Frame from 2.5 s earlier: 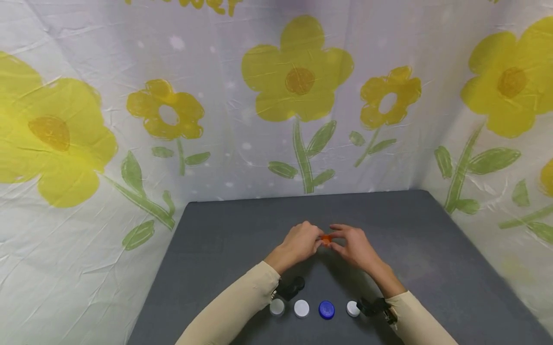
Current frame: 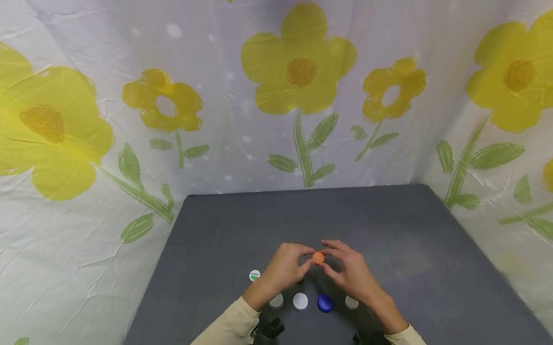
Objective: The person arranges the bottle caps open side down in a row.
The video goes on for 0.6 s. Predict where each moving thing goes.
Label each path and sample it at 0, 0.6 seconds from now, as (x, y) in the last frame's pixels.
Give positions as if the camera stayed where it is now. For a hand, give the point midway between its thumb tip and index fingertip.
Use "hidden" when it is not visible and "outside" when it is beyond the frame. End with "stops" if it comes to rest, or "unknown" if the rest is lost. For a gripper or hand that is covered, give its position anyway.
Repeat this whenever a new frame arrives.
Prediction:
orange bottle cap: (318, 258) (320, 271)
left hand: (311, 256) (309, 272)
right hand: (315, 259) (317, 271)

